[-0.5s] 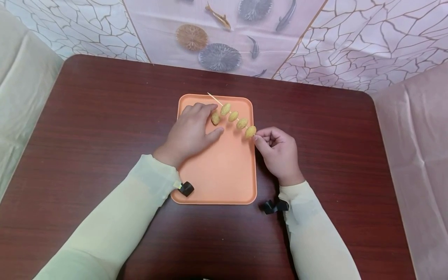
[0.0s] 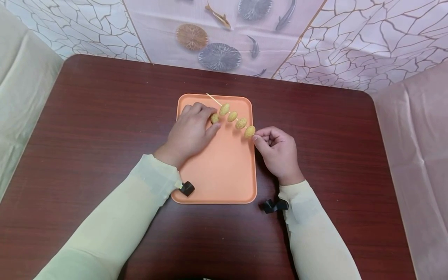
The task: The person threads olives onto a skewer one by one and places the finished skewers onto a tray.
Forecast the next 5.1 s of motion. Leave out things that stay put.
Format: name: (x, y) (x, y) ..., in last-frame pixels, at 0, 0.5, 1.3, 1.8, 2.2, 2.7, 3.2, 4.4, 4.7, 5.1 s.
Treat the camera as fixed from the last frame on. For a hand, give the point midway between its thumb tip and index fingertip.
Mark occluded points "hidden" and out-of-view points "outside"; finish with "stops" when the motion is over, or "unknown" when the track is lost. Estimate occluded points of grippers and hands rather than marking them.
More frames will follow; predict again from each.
green olive: (214, 118) (210, 110) (197, 98) (196, 96) (197, 97) (198, 100) (199, 101) (202, 103) (204, 105) (205, 106)
left hand: (223, 118) (218, 109) (204, 98) (202, 96) (204, 98) (204, 101) (206, 102) (209, 104) (210, 106) (213, 107)

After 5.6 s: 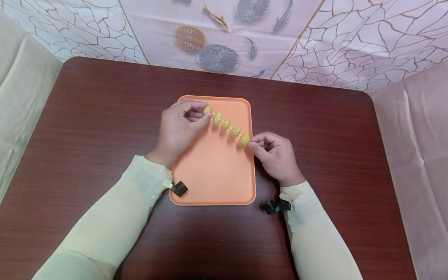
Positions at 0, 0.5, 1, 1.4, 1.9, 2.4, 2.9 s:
wooden skewer with green olives: (225, 124) (225, 125) (224, 125) (221, 126) (223, 130) (235, 125) hidden
green olive: (207, 110) (208, 111) (207, 112) (207, 111) (211, 115) (227, 110) hidden
right hand: (253, 143) (253, 143) (252, 143) (249, 148) (252, 158) (256, 155) unknown

